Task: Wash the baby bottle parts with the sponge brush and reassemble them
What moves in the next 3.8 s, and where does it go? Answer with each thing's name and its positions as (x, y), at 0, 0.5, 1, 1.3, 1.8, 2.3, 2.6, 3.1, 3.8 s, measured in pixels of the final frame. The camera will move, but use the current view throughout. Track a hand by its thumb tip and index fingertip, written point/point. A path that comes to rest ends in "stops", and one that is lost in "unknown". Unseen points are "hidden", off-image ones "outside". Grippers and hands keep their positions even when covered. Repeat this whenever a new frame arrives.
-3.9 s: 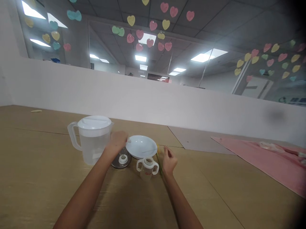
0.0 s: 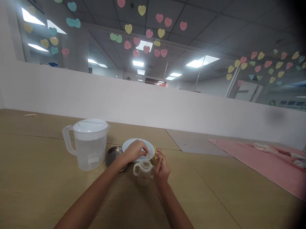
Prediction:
clear silicone nipple with straw: (149, 155) (149, 154) (148, 154) (146, 154) (146, 154) (148, 155) (144, 152) (134, 146) (137, 135)
thin wire straw brush: (153, 156) (152, 155) hidden hidden hidden hidden hidden hidden (147, 155)
left hand: (146, 154)/(150, 155) (147, 151)/(149, 153) (147, 152)/(151, 154) (145, 151)/(147, 151) (145, 151)/(146, 154) (147, 152)/(148, 154) (146, 151)/(147, 151) (134, 144)/(136, 146) (141, 137)/(140, 137)
right hand: (160, 158)/(154, 154) (153, 157)/(152, 154) (152, 156)/(150, 162) (151, 158)/(150, 163) (151, 159)/(151, 165) (155, 158)/(151, 163) (157, 162)/(152, 168) (163, 161)/(157, 166) (156, 154)/(153, 161)

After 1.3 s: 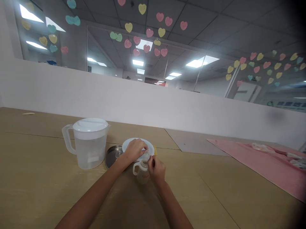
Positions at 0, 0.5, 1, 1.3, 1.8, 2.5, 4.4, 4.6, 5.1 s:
white bottle collar ring: (120, 163) (120, 163) (120, 163) (120, 163) (120, 163) (120, 163) (123, 151) (138, 146) (153, 159)
clear silicone nipple with straw: (146, 153) (146, 154) (148, 155) (144, 151) (134, 145) (137, 135) hidden (136, 143) (145, 148)
left hand: (145, 151)/(147, 150) (145, 150)/(146, 153) (147, 152)/(148, 153) (146, 150)/(147, 150) (134, 144)/(136, 146) (141, 136)/(140, 136) (121, 147)/(122, 147) (135, 144)/(134, 144) (153, 154)/(151, 158)
right hand: (151, 157)/(150, 162) (151, 158)/(150, 164) (155, 157)/(151, 163) (156, 161)/(152, 167) (162, 161)/(156, 165) (155, 153)/(153, 160) unknown

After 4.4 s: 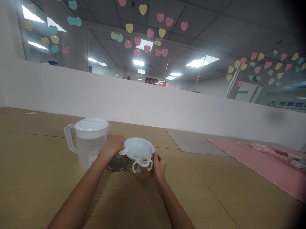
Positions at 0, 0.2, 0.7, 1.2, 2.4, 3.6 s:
white bottle collar ring: (124, 150) (138, 145) (154, 158) (159, 157) (145, 159) (143, 159)
clear silicone nipple with straw: hidden (137, 143) (145, 147) (155, 153) (146, 156) (145, 154)
left hand: (122, 147)/(123, 146) (136, 143)/(134, 144) (153, 153)/(151, 157) (153, 146)/(151, 149) (142, 167)/(141, 154) (144, 167)/(142, 154)

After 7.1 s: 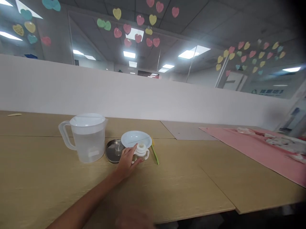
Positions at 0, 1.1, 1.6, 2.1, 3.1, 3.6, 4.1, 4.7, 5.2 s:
left hand: (140, 158)/(138, 144) (139, 158)/(138, 148) (139, 158)/(138, 146) (139, 158)/(138, 147) (141, 158)/(136, 145) (140, 158)/(136, 145) (141, 157)/(135, 144) (126, 147)/(124, 138) (120, 148)/(120, 140)

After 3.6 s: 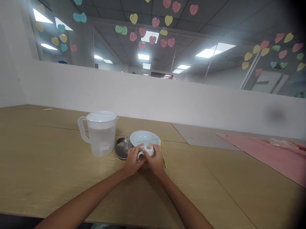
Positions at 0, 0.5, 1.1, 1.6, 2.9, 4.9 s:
clear bottle cap: (126, 145) (126, 145) (127, 146) (127, 146) (150, 146) hidden
left hand: (147, 157)/(144, 145) (147, 157)/(143, 144) (133, 145)/(132, 136) (128, 146)/(129, 138) (147, 159)/(144, 144) unknown

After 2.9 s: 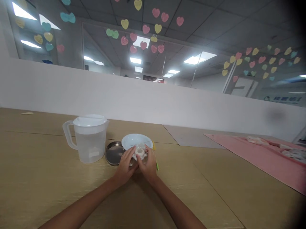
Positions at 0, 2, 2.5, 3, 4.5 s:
clear bottle cap: (141, 149) hidden (141, 149) (144, 144) (152, 146)

